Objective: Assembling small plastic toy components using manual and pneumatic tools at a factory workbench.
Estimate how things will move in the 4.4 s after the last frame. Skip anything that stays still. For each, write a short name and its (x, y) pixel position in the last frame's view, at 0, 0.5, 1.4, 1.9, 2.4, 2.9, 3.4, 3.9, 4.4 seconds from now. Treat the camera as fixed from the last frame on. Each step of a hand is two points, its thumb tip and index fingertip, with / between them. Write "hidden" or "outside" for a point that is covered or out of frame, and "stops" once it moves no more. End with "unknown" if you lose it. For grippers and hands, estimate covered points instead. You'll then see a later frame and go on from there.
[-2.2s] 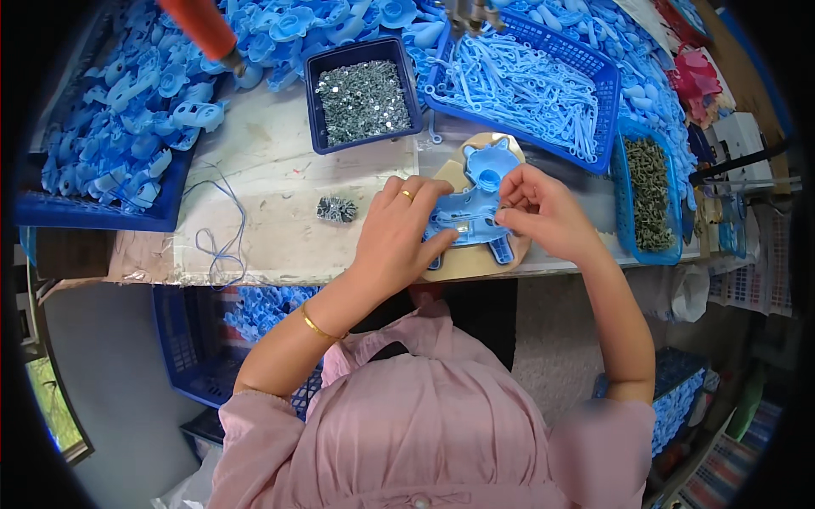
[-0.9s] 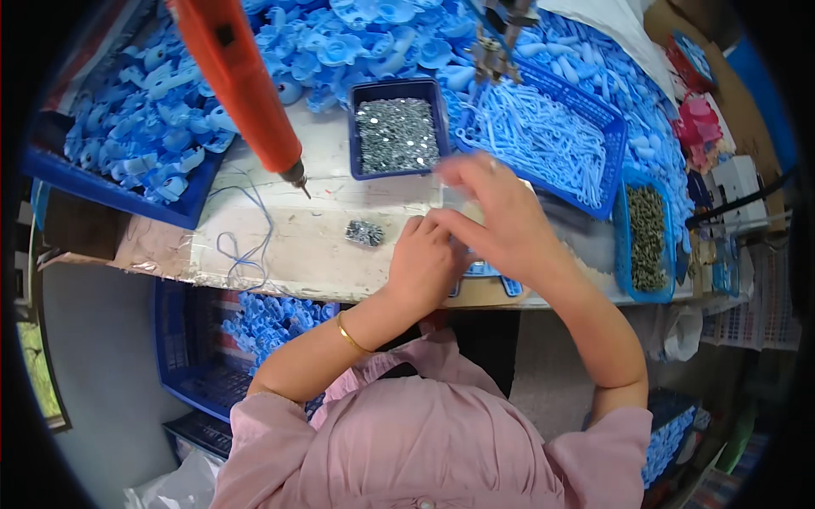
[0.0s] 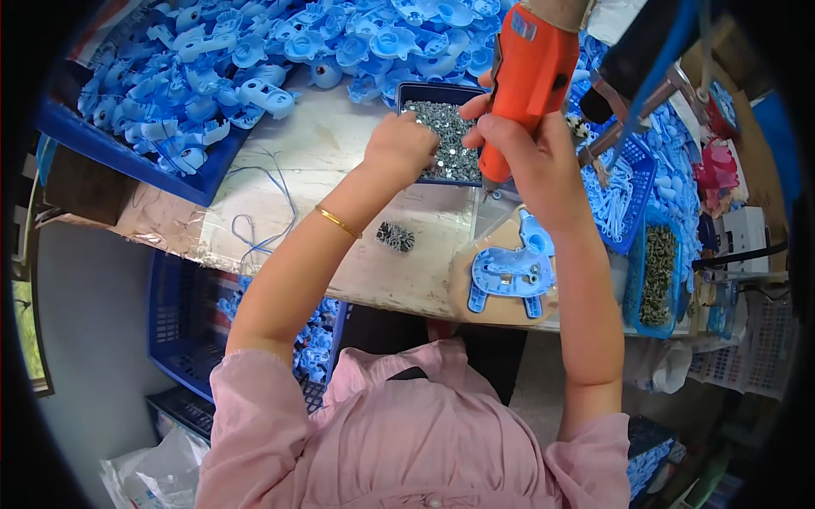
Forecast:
orange electric screwdriver: (525, 83) (571, 99) (575, 182) (572, 201) (553, 140) (399, 91) stops
black pneumatic screwdriver with hoses: (630, 83) (630, 83) (630, 83) (630, 83) (623, 94) (617, 103) (644, 231) (672, 184) (567, 59)
blue toy animal body shell: (514, 266) (514, 266) (506, 272) (504, 280) (506, 269) (536, 269) (536, 265) (544, 265) (361, 358)
left hand: (426, 165)/(419, 159) (475, 226)/(471, 212) (493, 292)/(497, 237) (496, 276)/(493, 239) (482, 282)/(472, 237) (506, 308)/(519, 283) (519, 302)/(526, 284) (513, 302)/(521, 290) (320, 373)/(314, 356)
right hand: (488, 119)/(480, 83) (508, 137)/(498, 100) (518, 210)/(512, 187) (509, 220)/(511, 220) (541, 216)/(537, 186) (651, 17)/outside (659, 204)/(658, 168) (720, 127)/(718, 99) (682, 177)/(684, 166)

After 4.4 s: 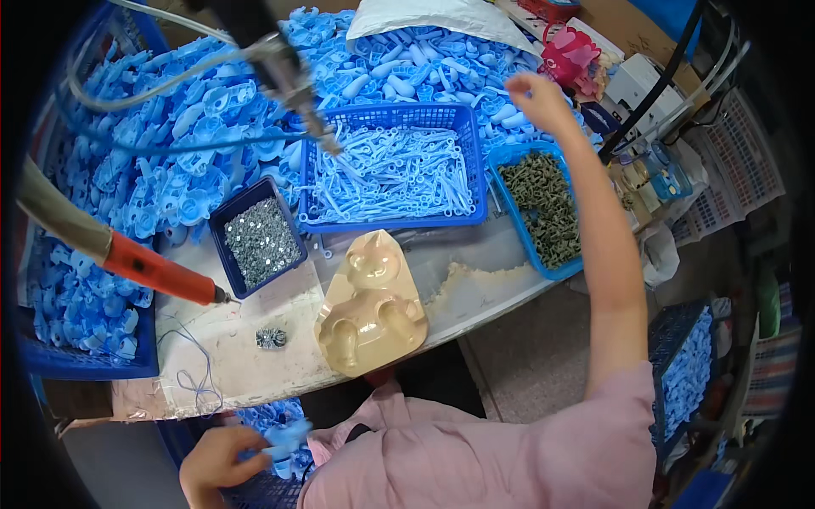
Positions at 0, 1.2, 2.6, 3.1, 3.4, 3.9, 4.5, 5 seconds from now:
blue toy animal body shell: hidden hidden hidden hidden (146, 275) (137, 269) (324, 363) (363, 312)
blue toy leg piece: hidden hidden (345, 325) (334, 341) (334, 357) stops
blue toy leg piece: hidden (446, 307) (443, 222) (398, 321) (403, 323) (389, 314) hidden hidden
left hand: (269, 463)/(263, 453) (450, 326)/(448, 282) (349, 359)/(354, 339) (355, 371)/(354, 351) (218, 307)/(211, 294) (154, 274)/(148, 268) (302, 379)/(304, 351) (353, 358)/(326, 308)
right hand: (508, 96)/(506, 83) (457, 306)/(462, 300) (469, 219)/(460, 210) (419, 349)/(407, 340) (417, 320)/(414, 313) (394, 337)/(390, 333) (375, 392)/(342, 389) (388, 343)/(362, 330)

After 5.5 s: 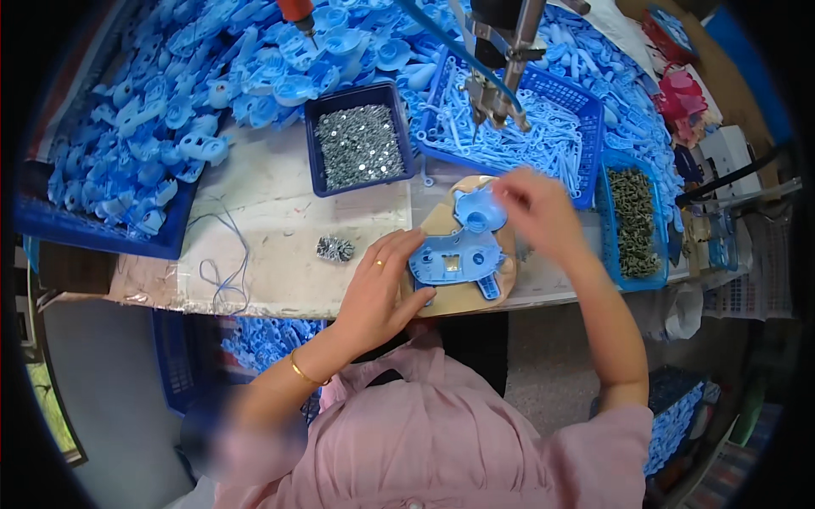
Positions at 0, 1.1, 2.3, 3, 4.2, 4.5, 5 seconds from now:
blue toy animal body shell: (462, 252) (475, 228) (470, 240) stops
thin blue rod with ring end: hidden hidden (486, 249) (481, 262) (464, 263) (463, 272) (471, 279)
small dark metal spring: hidden hidden (634, 224) (498, 246) (671, 266) hidden hidden
left hand: (426, 293)/(426, 237) (483, 276)/(501, 226) (479, 259)/(480, 249) (485, 264)/(477, 259) (465, 269)/(458, 267) (471, 270)/(463, 268) (473, 282)/(465, 278)
right hand: (498, 199)/(493, 187) (493, 278)/(492, 261) (636, 227)/(636, 222) (502, 252)/(492, 242) (684, 267)/(682, 266) (695, 252)/(695, 251) (631, 224)/(638, 222)

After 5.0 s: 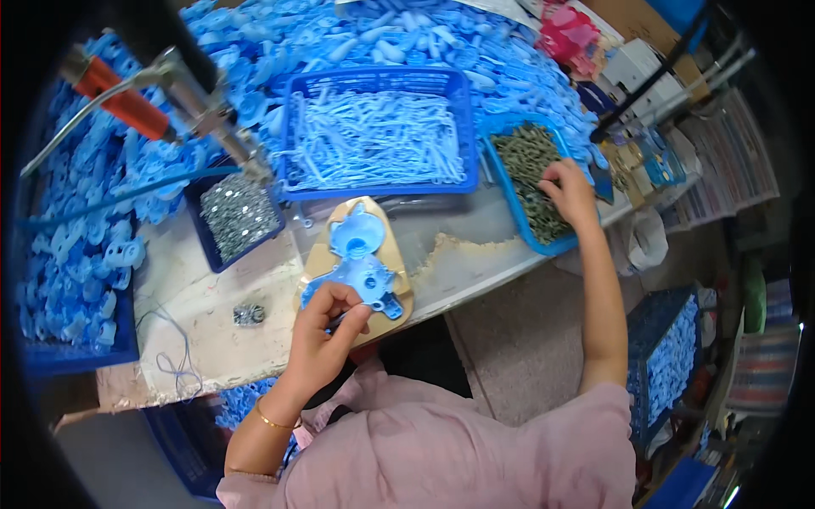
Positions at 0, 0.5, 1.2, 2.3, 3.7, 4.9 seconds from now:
orange electric screwdriver: (122, 99) (122, 99) (122, 99) (122, 99) (191, 129) (281, 163)
blue toy animal body shell: (355, 270) (355, 270) (355, 270) (351, 279) (274, 314) (290, 318)
thin blue rod with ring end: (364, 308) (377, 295) (377, 298) (358, 283) hidden hidden
small dark metal spring: (540, 186) (392, 274) (366, 295) (362, 287) (345, 295) (345, 295)
left hand: (366, 310)/(358, 308) (382, 294)/(375, 294) (382, 297)/(368, 295) (342, 299)/(327, 275) (254, 231)/(247, 224) (332, 296)/(322, 277)
right hand: (543, 182)/(550, 178) (416, 247)/(408, 238) (391, 275)/(387, 271) (381, 275)/(379, 262) (156, 188)/(161, 125) (229, 251)/(226, 222)

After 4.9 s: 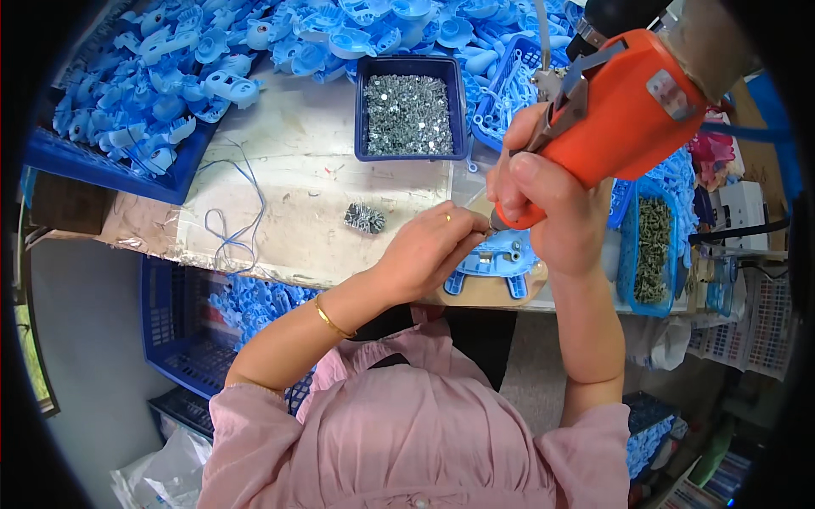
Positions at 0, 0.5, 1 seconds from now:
orange electric screwdriver: (601, 127) (556, 158) (543, 155)
left hand: (485, 248)/(488, 226) (474, 268)/(470, 213) (476, 253)/(469, 210)
right hand: (518, 158)/(507, 126) (480, 186)/(481, 173) (475, 180)/(481, 173)

